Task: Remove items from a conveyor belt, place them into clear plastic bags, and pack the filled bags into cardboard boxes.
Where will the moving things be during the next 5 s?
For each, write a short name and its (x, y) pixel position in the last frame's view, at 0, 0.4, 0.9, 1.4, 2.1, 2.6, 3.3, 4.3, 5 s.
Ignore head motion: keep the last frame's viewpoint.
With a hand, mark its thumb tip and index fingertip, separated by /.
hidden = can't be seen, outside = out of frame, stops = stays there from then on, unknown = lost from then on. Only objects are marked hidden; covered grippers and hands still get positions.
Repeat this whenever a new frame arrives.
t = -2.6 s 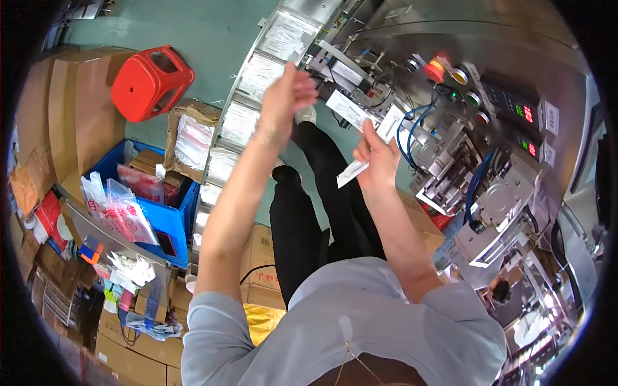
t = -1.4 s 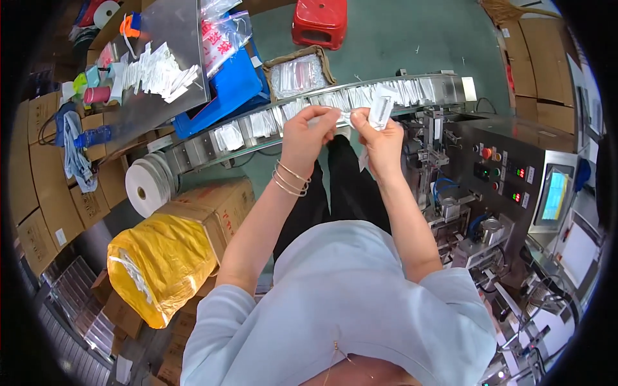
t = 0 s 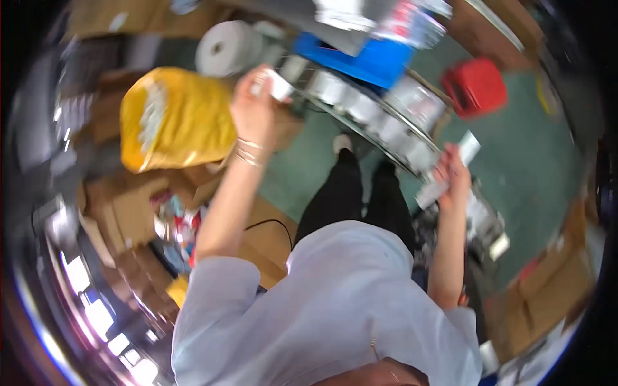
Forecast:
small white paper packet: (276, 85) (144, 103) hidden hidden hidden hidden hidden hidden hidden
long white packet strip: (448, 170) (403, 145) (353, 122) (419, 181) (430, 212) (464, 200) (477, 175) (404, 144) (426, 194)
small white paper packet: hidden hidden hidden (404, 150) (419, 198) (417, 125) (423, 108) (387, 110) hidden
left hand: (268, 78)/(271, 72) (153, 109)/(142, 109) (317, 131)/(324, 134) (386, 142)/(386, 148) (418, 194)/(413, 194) (415, 126)/(415, 129) (422, 102)/(424, 104) (383, 99)/(386, 103) (417, 98)/(414, 101)
right hand: (457, 147)/(446, 145) (417, 117)/(407, 120) (397, 99)/(370, 89) (455, 173)/(439, 166) (426, 206)/(430, 205) (479, 178)/(475, 176) (486, 148)/(482, 149) (408, 116)/(404, 113) (444, 174)/(444, 168)

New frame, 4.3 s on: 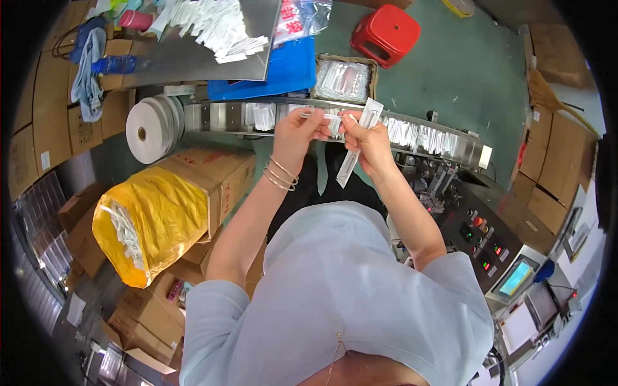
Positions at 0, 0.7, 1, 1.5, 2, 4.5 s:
long white packet strip: (358, 142) (399, 168) (383, 162) (383, 147) (365, 136) hidden
left hand: (320, 112)/(324, 113) (347, 85)/(346, 88) (344, 90)/(344, 94) (366, 154)/(366, 156) (356, 141)/(358, 145) (200, 198)/(192, 184)
right hand: (350, 115)/(344, 114) (406, 144)/(404, 137) (392, 136)/(390, 129) (427, 108)/(424, 100) (395, 127)/(383, 132) (332, 193)/(336, 187)

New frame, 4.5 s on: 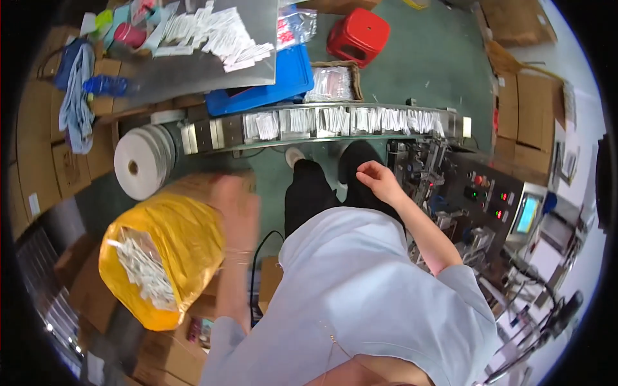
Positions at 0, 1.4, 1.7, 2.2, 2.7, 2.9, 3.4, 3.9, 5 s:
clear plastic zip bag: hidden hidden hidden hidden hidden (321, 83) (323, 85) (352, 63) (357, 58)
left hand: (239, 202)/(225, 189) (432, 120)/(439, 132) (434, 102)/(441, 110) (434, 101)/(439, 103) (405, 86)/(414, 94) (403, 82)/(419, 92) (394, 74)/(405, 84) (355, 65)/(356, 61) (353, 59)/(356, 54)
right hand: (362, 176)/(363, 170) (426, 61)/(424, 60) (424, 33)/(423, 32) (417, 29)/(417, 25) (361, 48)/(356, 46) (336, 75)/(330, 75) (323, 84)/(321, 82) (346, 67)/(342, 67) (352, 56)/(353, 55)

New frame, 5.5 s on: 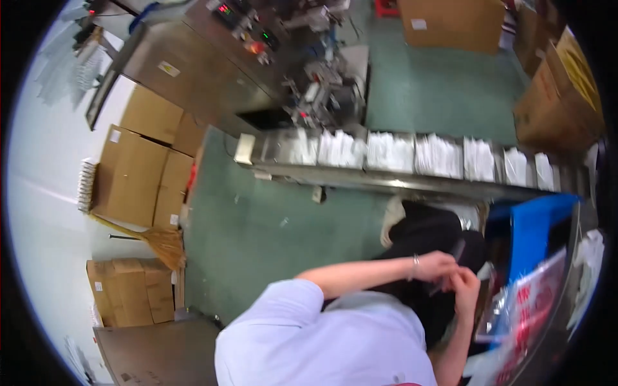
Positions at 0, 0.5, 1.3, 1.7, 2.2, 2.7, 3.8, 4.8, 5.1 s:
clear plastic zip bag: (447, 267) (460, 255) (472, 223) (473, 226) (472, 227) (445, 241) (445, 235) (434, 220) (434, 220)
bundle of white packets: (546, 172) (546, 172) (546, 172) (546, 172) (546, 172) (546, 172) (536, 169) (552, 215) (545, 221)
left hand: (459, 266)/(452, 277) (458, 251)/(447, 262) (467, 236)/(461, 246) (473, 219)/(464, 226) (461, 226)/(455, 229) (442, 229)/(433, 228) (447, 215)/(440, 215) (551, 183)/(552, 200) (551, 210)/(551, 205)
right hand: (457, 271)/(453, 270) (478, 260)/(478, 261) (478, 233)/(481, 216) (462, 264)/(463, 248) (461, 232)/(464, 218) (518, 185)/(524, 179) (534, 170)/(541, 166) (535, 216)/(561, 213) (527, 229)/(556, 221)

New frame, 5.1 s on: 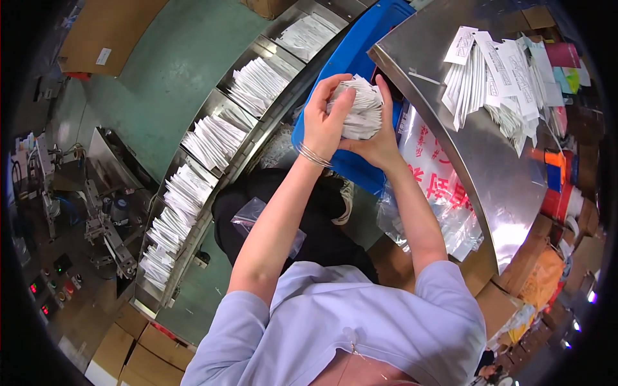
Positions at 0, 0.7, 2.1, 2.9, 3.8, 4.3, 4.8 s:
clear plastic zip bag: (263, 224) (263, 224) (287, 203) (274, 203) (275, 232) (280, 235) (286, 234)
bundle of white packets: (357, 108) (359, 109) (290, 225) (282, 225) (276, 242) (288, 244) (294, 243)
left hand: (352, 91)/(349, 78) (340, 96)/(346, 82) (294, 217)/(293, 211) (272, 219)/(270, 214) (294, 253)/(284, 245) (296, 251)/(285, 224) (295, 248)/(285, 224)
right hand: (340, 146)/(378, 79) (333, 141)/(362, 84) (305, 225)/(292, 207) (302, 219)/(287, 205) (303, 244)/(280, 233) (288, 237)/(289, 223) (303, 48)/(325, 14)

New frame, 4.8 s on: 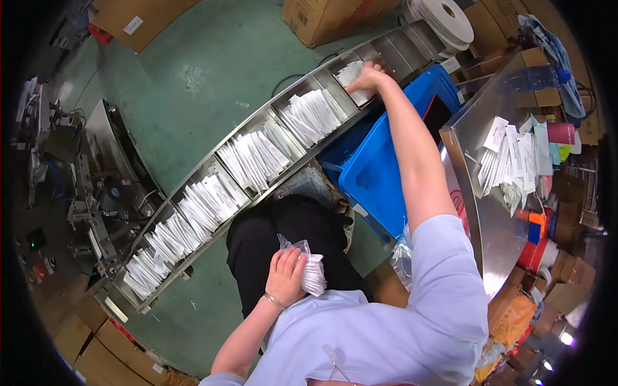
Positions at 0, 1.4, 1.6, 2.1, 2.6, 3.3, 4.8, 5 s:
clear plastic zip bag: (300, 262) (299, 262) (311, 278) (311, 278) (311, 278) (311, 278) (289, 257) (289, 268)
bundle of white packets: (310, 273) (308, 271) (315, 281) (315, 281) (315, 281) (315, 281) (286, 257) (285, 269)
bundle of white packets: (355, 81) (362, 74) (383, 111) (404, 173) (403, 173) (409, 183) (306, 277) (307, 276)
left hand: (307, 277)/(306, 254) (309, 290)/(304, 254) (332, 222)/(318, 184) (411, 144)/(413, 148) (418, 166)/(416, 152) (404, 173)/(415, 177) (299, 265)/(294, 260) (291, 269)/(293, 266)
right hand: (348, 88)/(373, 61) (354, 85)/(357, 67) (374, 124)/(380, 93) (389, 200)/(420, 152) (381, 193)/(411, 154) (384, 191)/(395, 162) (320, 279)/(314, 274) (317, 278)/(304, 275)

